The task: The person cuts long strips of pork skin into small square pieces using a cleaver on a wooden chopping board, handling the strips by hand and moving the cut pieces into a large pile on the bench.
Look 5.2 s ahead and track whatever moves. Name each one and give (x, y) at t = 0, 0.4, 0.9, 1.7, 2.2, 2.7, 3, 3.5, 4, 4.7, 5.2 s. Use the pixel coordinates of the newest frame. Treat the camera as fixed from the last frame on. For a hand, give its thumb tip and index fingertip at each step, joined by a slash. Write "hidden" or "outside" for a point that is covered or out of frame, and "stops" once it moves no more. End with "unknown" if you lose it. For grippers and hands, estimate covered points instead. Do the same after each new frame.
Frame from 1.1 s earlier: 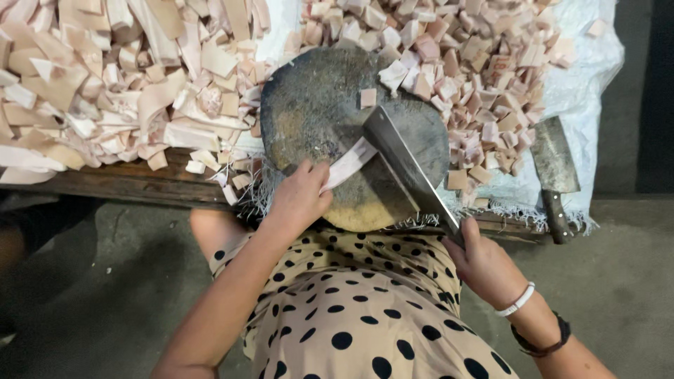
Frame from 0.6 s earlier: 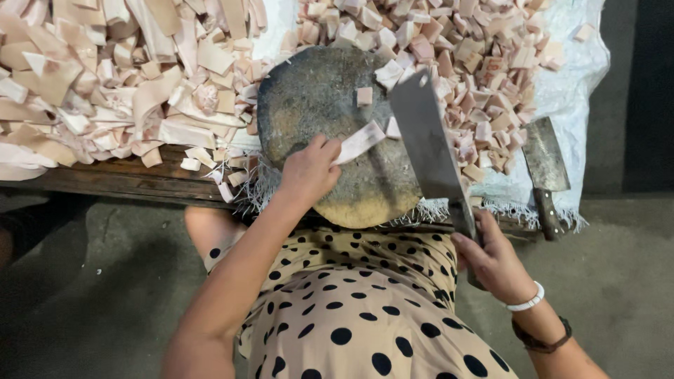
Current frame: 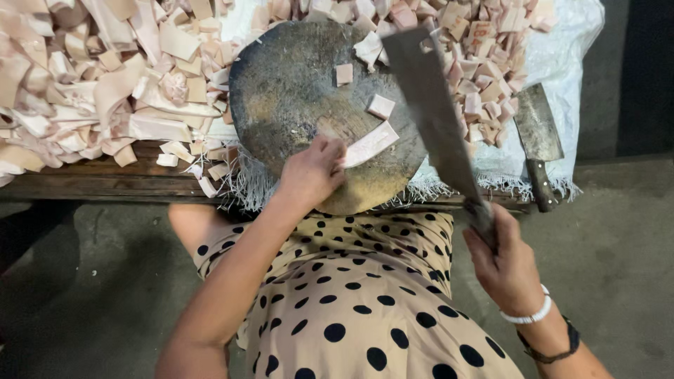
steel cleaver with dark handle: (434, 116) (402, 153) (396, 95) (385, 109) (390, 107) (365, 126) (398, 62) (365, 133) (367, 124) (400, 112) (399, 111)
long pale pork skin strip: (368, 146) (348, 152) (326, 120) (337, 129) (333, 132) (329, 133) (328, 130) (319, 131) hidden hidden hidden
curved pork skin strip: (113, 93) (113, 93) (113, 93) (113, 93) (113, 93) (113, 93) (113, 93) (113, 93) (98, 103) (82, 32) (100, 125)
left hand: (339, 173)/(339, 155) (335, 170)/(329, 164) (312, 149)/(306, 142) (320, 148)/(315, 143) (320, 148)/(319, 141) (319, 153)/(312, 146) (319, 147)/(309, 136) (320, 144)/(313, 135) (121, 106)/(105, 90) outside/(61, 3) (210, 77)/(190, 48)
right hand: (470, 237)/(488, 209) (447, 238)/(453, 231) (424, 197)/(431, 188) (426, 201)/(435, 197) (425, 196)/(432, 188) (422, 207)/(429, 196) (429, 196)/(442, 187) (420, 204)/(428, 198) (414, 208)/(423, 205) (433, 191)/(441, 190) (429, 190)/(443, 189)

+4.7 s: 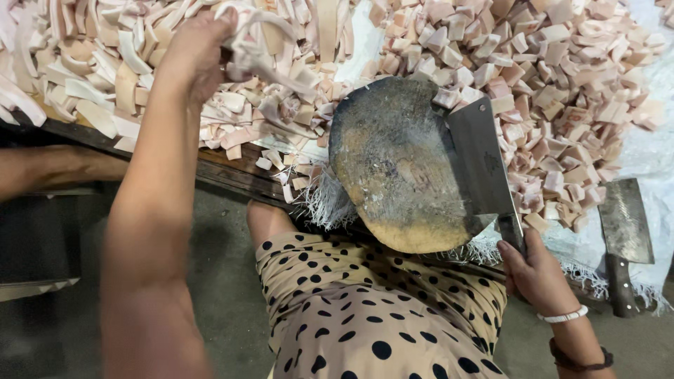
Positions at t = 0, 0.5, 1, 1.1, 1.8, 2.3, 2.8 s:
steel cleaver with dark handle: (482, 163) (482, 163) (489, 160) (488, 160) (455, 178) (476, 137) (474, 126)
curved pork skin strip: (256, 51) (242, 120) stops
wide white pork skin strip: hidden hidden (326, 43) (345, 63) (411, 159) stops
left hand: (233, 17)/(244, 26) (315, 96)/(306, 69) (309, 30)/(318, 18) (332, 57)/(343, 47) (389, 168)/(388, 160) (397, 166)/(389, 160) (400, 164)/(389, 159)
right hand: (499, 246)/(507, 246) (495, 244)/(509, 246) (501, 245)/(513, 245) (498, 241)/(510, 239) (482, 259)/(499, 257) (491, 250)/(500, 242) (495, 247)/(510, 236)

